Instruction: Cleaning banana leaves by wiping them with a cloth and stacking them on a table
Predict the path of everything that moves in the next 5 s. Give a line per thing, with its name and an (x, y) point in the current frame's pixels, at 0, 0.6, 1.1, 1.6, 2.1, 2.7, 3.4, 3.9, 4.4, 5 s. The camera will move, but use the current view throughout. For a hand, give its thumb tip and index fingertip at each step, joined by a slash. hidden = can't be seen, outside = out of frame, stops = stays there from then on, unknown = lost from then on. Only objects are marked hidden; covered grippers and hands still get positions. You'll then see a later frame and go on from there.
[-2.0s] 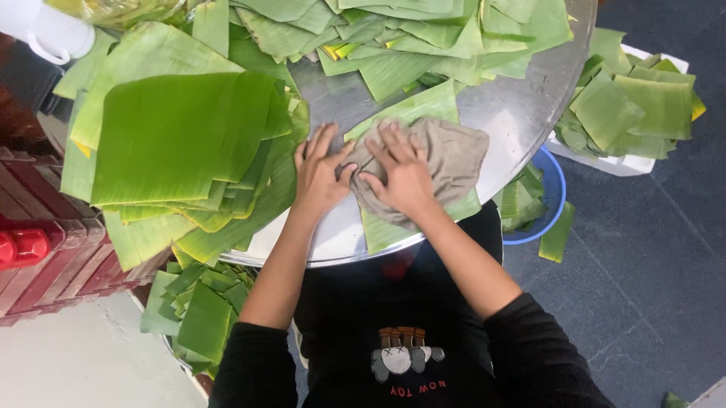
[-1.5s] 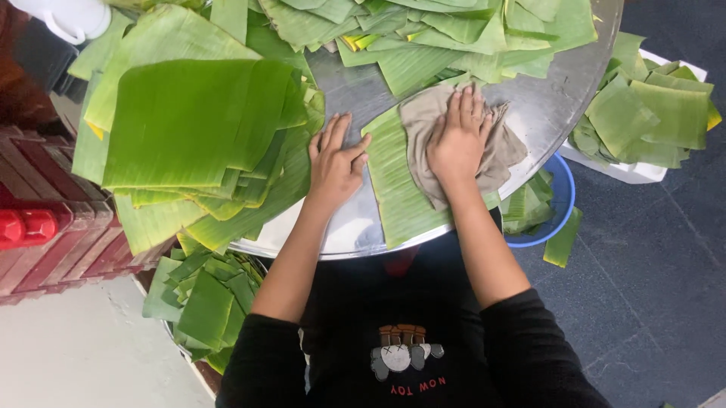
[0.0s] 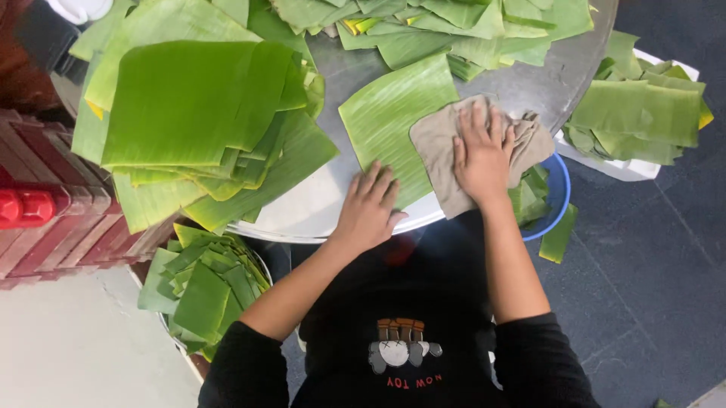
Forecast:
grey-beige cloth: (471, 153) (460, 195) (544, 232) (349, 135) (411, 122) (388, 153) (494, 132) (492, 119) (498, 120) (497, 124)
square banana leaf piece: (403, 130) (406, 132) (423, 168) (417, 152) (396, 160) (416, 151) (421, 157) (205, 118) stops
left hand: (409, 214)/(398, 182) (392, 218)/(392, 200) (357, 126)/(362, 126) (322, 143)/(320, 135) (356, 149)/(331, 123) (350, 168)/(326, 123) (366, 145)/(368, 134) (142, 127)/(41, 79) (331, 28)/outside outside
right hand: (456, 140)/(461, 111) (423, 232)/(417, 226) (570, 199)/(559, 199) (350, 126)/(347, 80) (404, 129)/(405, 100) (357, 195)/(364, 160) (485, 122)/(493, 102) (481, 120)/(496, 98) (482, 122)/(499, 98) (487, 121)/(501, 99)

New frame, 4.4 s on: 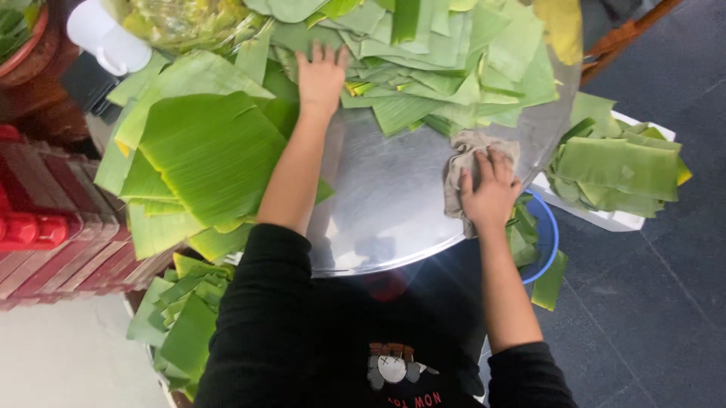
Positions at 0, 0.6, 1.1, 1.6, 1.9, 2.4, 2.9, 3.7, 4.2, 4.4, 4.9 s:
grey-beige cloth: (476, 170) (476, 173) (476, 172) (503, 157) (504, 156) hidden hidden hidden (476, 263) (468, 282) (479, 280)
bunch of pale banana leaves: (352, 62) (362, 56) (388, 98) (414, 176) (416, 180) (428, 198) (428, 196) (415, 201) (412, 197) (419, 199) (419, 205)
small ribbed banana leaf piece: hidden hidden (370, 102) (384, 194) (388, 194) (410, 208) (403, 212) (396, 210) (378, 205) (379, 215) (401, 202)
left hand: (334, 87)/(343, 45) (317, 50)/(322, 57) (398, 146)/(397, 144) (406, 286)/(399, 242) (350, 156)/(308, 111) (385, 192)/(366, 148) (370, 185)/(354, 139) (366, 189)/(360, 154) (336, 183)/(330, 169) (343, 176)/(345, 169) (369, 164)/(356, 138)
right hand: (463, 171)/(478, 152) (467, 171)/(479, 152) (468, 170)/(478, 154) (480, 186)/(485, 176) (486, 178)/(491, 173) (499, 168)/(497, 170) (520, 168)/(505, 174) (468, 205)/(465, 219) (484, 233)/(483, 226) (481, 242)/(478, 236) (503, 252)/(500, 250)

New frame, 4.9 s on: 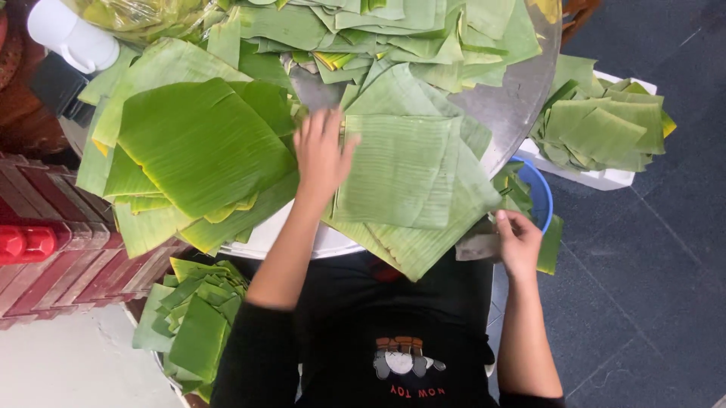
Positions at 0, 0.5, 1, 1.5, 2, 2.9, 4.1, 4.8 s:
grey-beige cloth: (479, 244) (448, 201) (380, 178) (374, 158) (434, 131) (377, 198) (449, 171) (479, 182)
left hand: (357, 136)/(341, 111) (383, 211)/(361, 185) (369, 210)/(351, 157) (368, 211)/(354, 151) (367, 213)/(356, 152) (358, 190)/(358, 147) (370, 215)/(350, 153) (372, 217)/(372, 166)
right hand: (500, 212)/(497, 211) (442, 208)/(456, 184) (363, 172)/(358, 168) (372, 124)/(371, 118) (429, 127)/(430, 126) (363, 227)/(359, 222) (427, 159)/(426, 153) (450, 183)/(449, 172)

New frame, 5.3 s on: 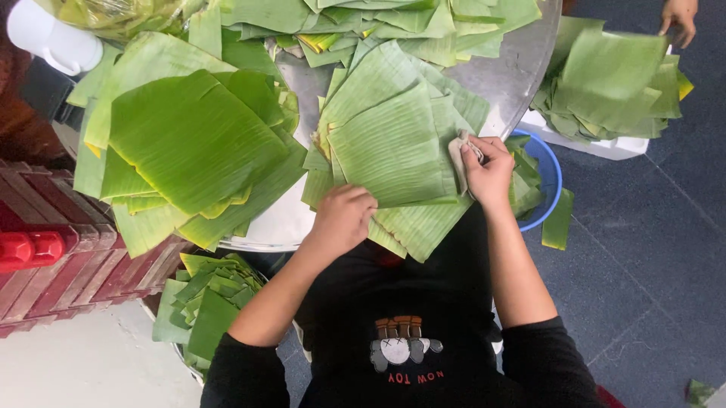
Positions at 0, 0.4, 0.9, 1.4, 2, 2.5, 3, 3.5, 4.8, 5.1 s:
grey-beige cloth: (462, 159) (473, 162) (371, 154) (384, 205) (396, 107) (369, 154) (375, 180) (476, 146) (461, 149) (434, 144)
small ribbed banana leaf piece: (386, 147) (394, 155) (391, 158) (391, 151) (392, 167) (397, 152) (398, 147) (394, 153) (203, 133) (203, 133)
left hand: (373, 211)/(373, 212) (342, 147)/(337, 147) (336, 153)/(340, 142) (357, 166)/(340, 143) (359, 190)/(336, 140) (359, 194)/(334, 140) (351, 189)/(333, 137) (368, 184)/(342, 136) (353, 175)/(342, 136) (353, 179)/(336, 136)
right hand: (464, 147)/(466, 136) (475, 146)/(479, 136) (377, 145)/(369, 133) (363, 224)/(357, 215) (372, 128)/(367, 111) (354, 159)/(348, 149) (355, 191)/(358, 184) (463, 136)/(462, 127) (466, 132)/(462, 123) (345, 129)/(344, 124)

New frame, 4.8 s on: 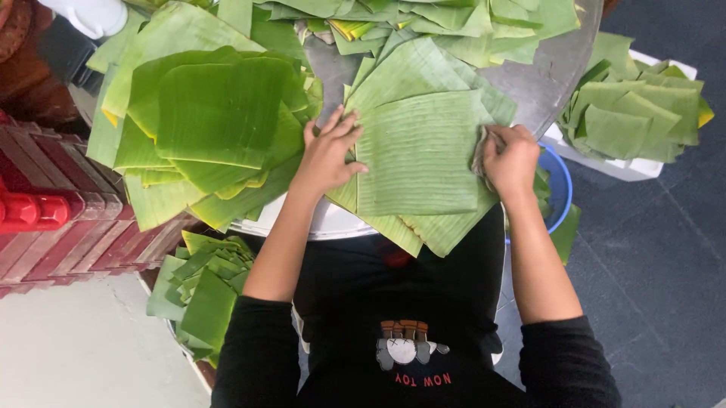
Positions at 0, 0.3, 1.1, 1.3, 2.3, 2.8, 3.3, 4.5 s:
grey-beige cloth: (482, 155) (455, 147) (387, 127) (382, 135) (396, 136) (396, 133) (387, 135) (389, 138)
black leather wallet: (68, 52) (68, 52) (68, 52) (68, 52) (79, 66) (293, 131) (607, 227) outside
left hand: (371, 171)/(364, 130) (371, 175)/(358, 129) (367, 178)/(357, 136) (353, 180)/(349, 157) (104, 91)/(67, 66) unknown
right hand: (490, 138)/(487, 129) (369, 123)/(369, 118) (366, 137)/(366, 121) (362, 142)/(359, 129) (372, 146)/(369, 131) (371, 142)/(368, 127) stops

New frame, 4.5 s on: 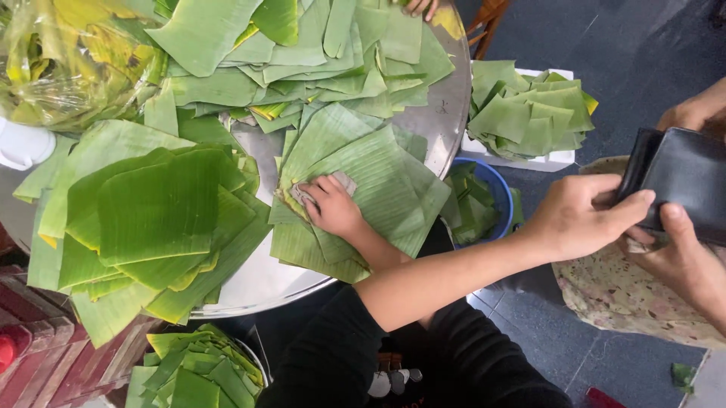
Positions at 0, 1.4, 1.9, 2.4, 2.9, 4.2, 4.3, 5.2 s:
grey-beige cloth: (324, 190) (320, 246) (334, 204) (328, 220) (398, 148) (277, 180) (276, 193) (399, 132)
ribbed banana leaf piece: (365, 190) (365, 190) (365, 190) (365, 190) (365, 190) (359, 182) (361, 181) (351, 182)
left hand: (647, 199)/(622, 223) (300, 209)/(298, 190) (324, 241)/(293, 191) (324, 238)/(294, 187) (330, 247)/(322, 213) (290, 209)/(281, 195) (289, 212)/(283, 202) (297, 205)/(288, 192)
right hand: (307, 198)/(299, 185) (314, 259)/(307, 255) (339, 212)/(339, 205) (331, 225)/(340, 225) (397, 156)/(395, 150) (293, 188)/(287, 177) (286, 200)/(281, 189) (392, 141)/(399, 142)

